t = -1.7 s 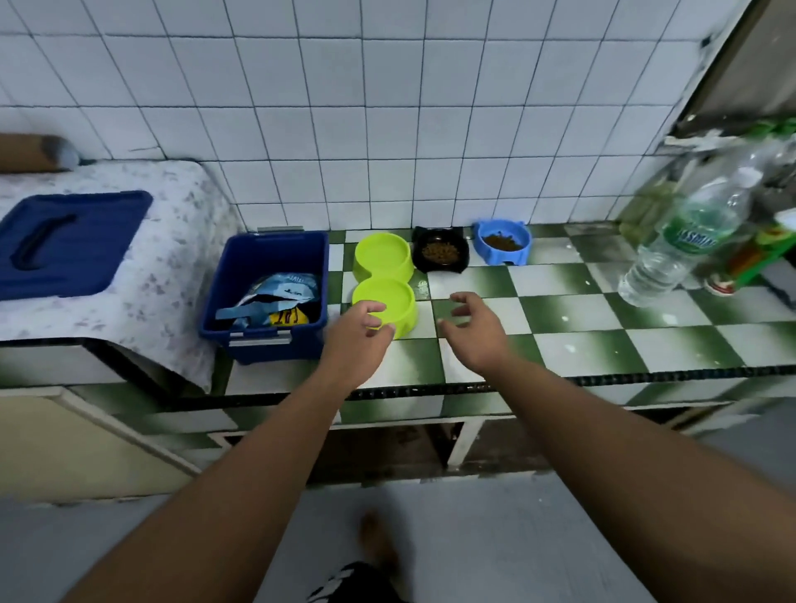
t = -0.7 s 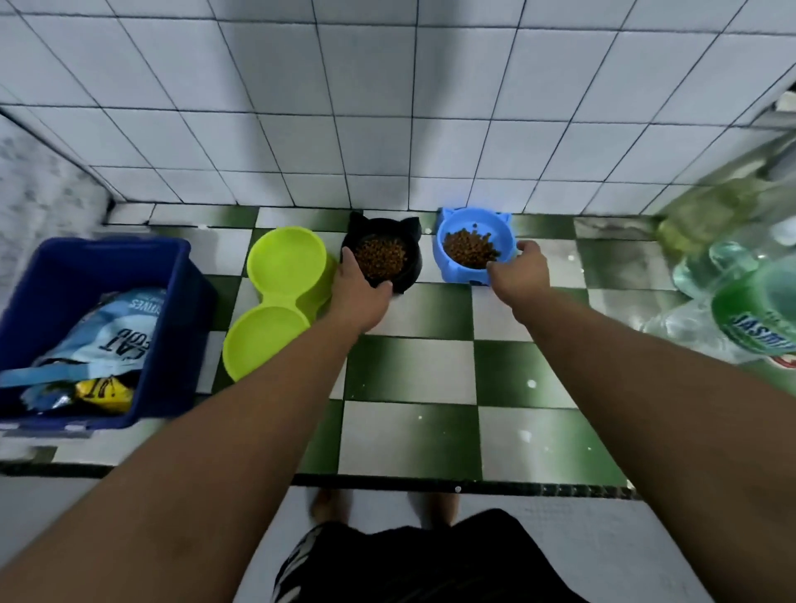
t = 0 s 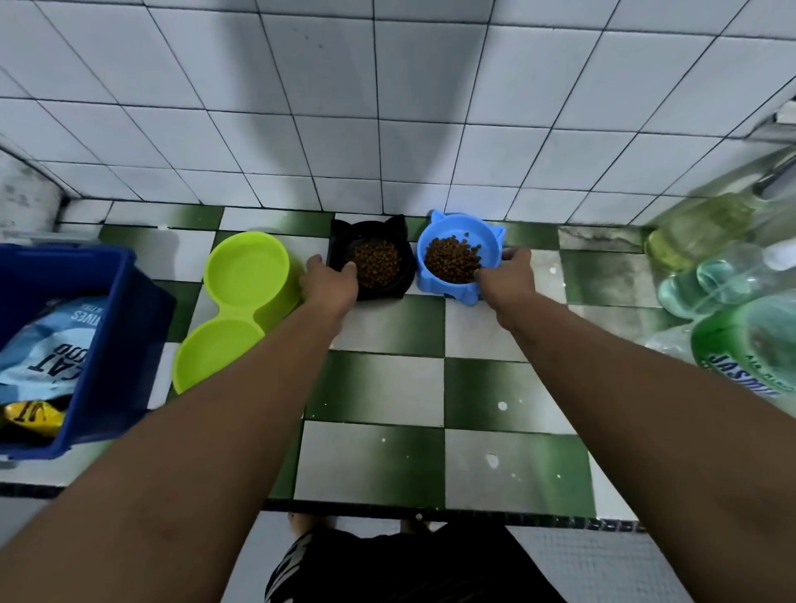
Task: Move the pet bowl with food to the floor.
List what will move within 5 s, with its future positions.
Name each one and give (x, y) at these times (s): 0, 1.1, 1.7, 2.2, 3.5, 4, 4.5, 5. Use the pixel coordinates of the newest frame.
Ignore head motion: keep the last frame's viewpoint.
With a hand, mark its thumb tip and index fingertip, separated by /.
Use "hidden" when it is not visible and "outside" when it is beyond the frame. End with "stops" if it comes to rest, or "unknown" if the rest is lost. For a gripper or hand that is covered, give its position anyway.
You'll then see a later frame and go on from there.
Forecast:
black cat-ear pet bowl: (373, 259) (314, 304) outside outside outside outside outside outside
blue cat-ear pet bowl: (459, 255) (435, 294) outside outside outside outside outside outside
left hand: (351, 261)/(323, 259) (259, 328)/(252, 290) outside outside outside outside outside outside
right hand: (479, 276)/(499, 256) (472, 318)/(476, 266) outside/(5, 580) outside outside outside outside outside

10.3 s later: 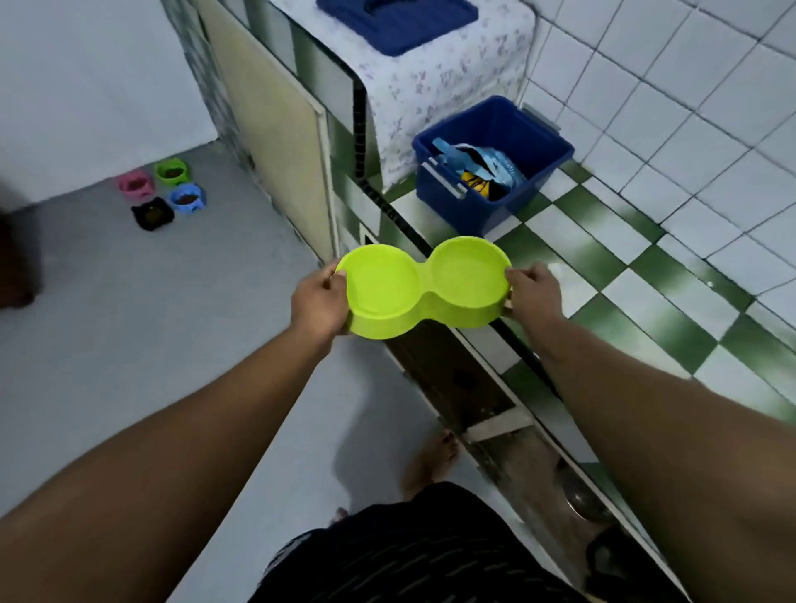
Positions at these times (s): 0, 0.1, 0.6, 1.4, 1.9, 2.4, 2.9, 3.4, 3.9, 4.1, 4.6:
lime green double pet bowl: (424, 285) (386, 286) (201, 245) (20, 91) (2, 91) (40, 144) (78, 194) (108, 224) (88, 208) (94, 205) (94, 205)
left hand: (338, 268)/(347, 261) (295, 274)/(306, 265) (105, 259)/(122, 249) outside outside (20, 177)/(13, 174) (77, 224)/(70, 223) (104, 235)/(95, 239) (101, 228)/(93, 240) (85, 212)/(74, 220) (48, 125)/(39, 124)
right hand: (507, 271)/(512, 282) (468, 268)/(475, 281) (281, 213)/(291, 219) (78, 69)/(89, 74) (54, 77)/(64, 79) (73, 126)/(72, 121) (92, 175)/(89, 173) (200, 256)/(198, 251) (94, 195)/(91, 190) (95, 187)/(92, 183) (78, 110)/(80, 106)

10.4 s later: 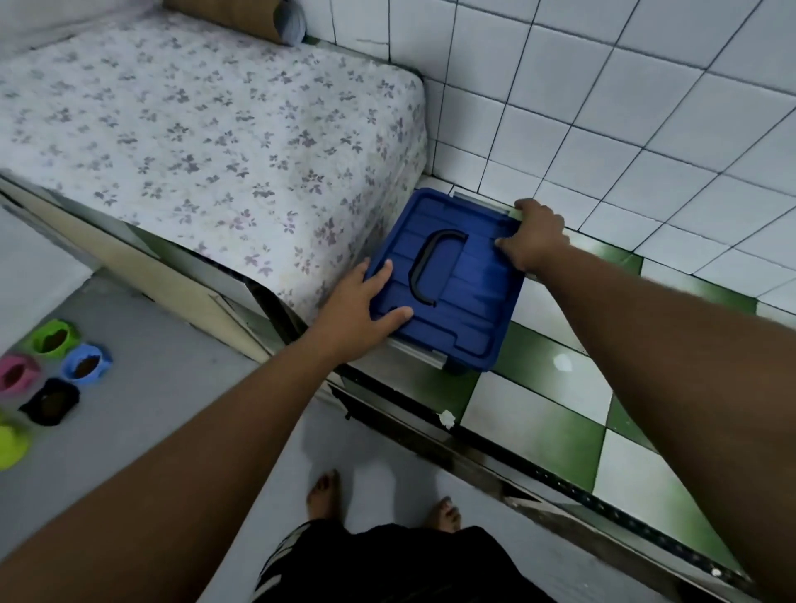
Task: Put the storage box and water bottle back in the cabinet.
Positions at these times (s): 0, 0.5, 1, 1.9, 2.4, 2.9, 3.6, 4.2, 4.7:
blue box lid with handle: (449, 277) (455, 279) (454, 279) (449, 279) (444, 278) (451, 289) (444, 328) (388, 485) (384, 516)
blue storage box: (445, 358) (445, 358) (445, 358) (445, 358) (435, 356) (452, 364) (442, 399) (383, 503) (380, 533)
left hand: (411, 308)/(388, 258) (377, 356)/(393, 283) (387, 341)/(387, 291) (399, 332)/(393, 288) (403, 334)/(356, 300) (384, 337)/(367, 320) (367, 318)/(356, 299) (335, 495)/(314, 393) (350, 528)/(335, 455)
right hand: (495, 239)/(521, 203) (490, 244)/(516, 206) (489, 244)/(505, 211) (490, 248)/(499, 216) (498, 247)/(517, 226) (508, 285)/(503, 232) (498, 365)/(511, 296) (419, 563)/(513, 497) (403, 567)/(459, 522)

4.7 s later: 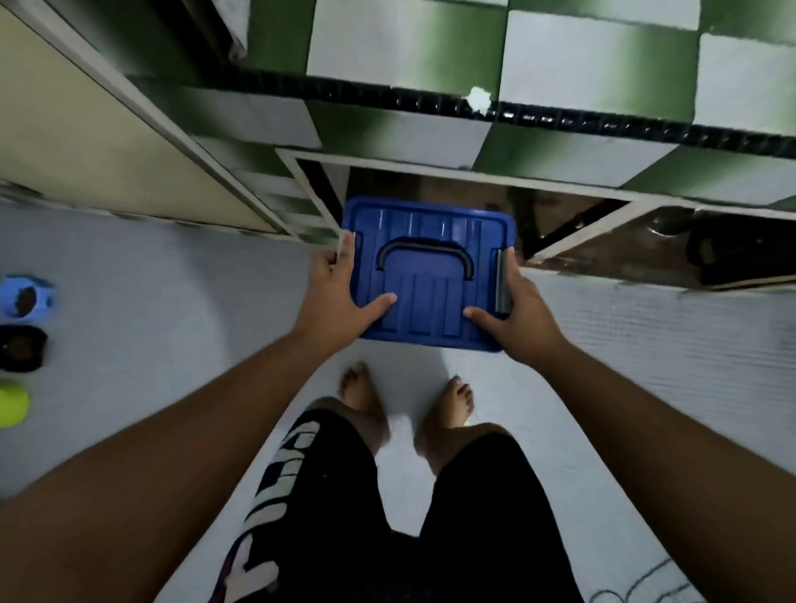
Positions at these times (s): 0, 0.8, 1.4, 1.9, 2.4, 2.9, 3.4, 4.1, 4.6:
blue box lid with handle: (427, 272) (427, 196) (424, 187) (439, 195) (439, 195) hidden hidden hidden hidden
blue storage box: (427, 298) (424, 223) (421, 220) (430, 217) (430, 217) (430, 217) hidden hidden hidden
left hand: (393, 295)/(343, 230) (408, 211)/(385, 170) (412, 204)/(388, 167) (426, 227)/(397, 187) (513, 246)/(483, 185) outside outside outside outside
right hand: (466, 310)/(513, 247) (441, 213)/(466, 181) (446, 203)/(469, 171) (456, 218)/(463, 185) (560, 235)/(572, 181) outside outside outside outside

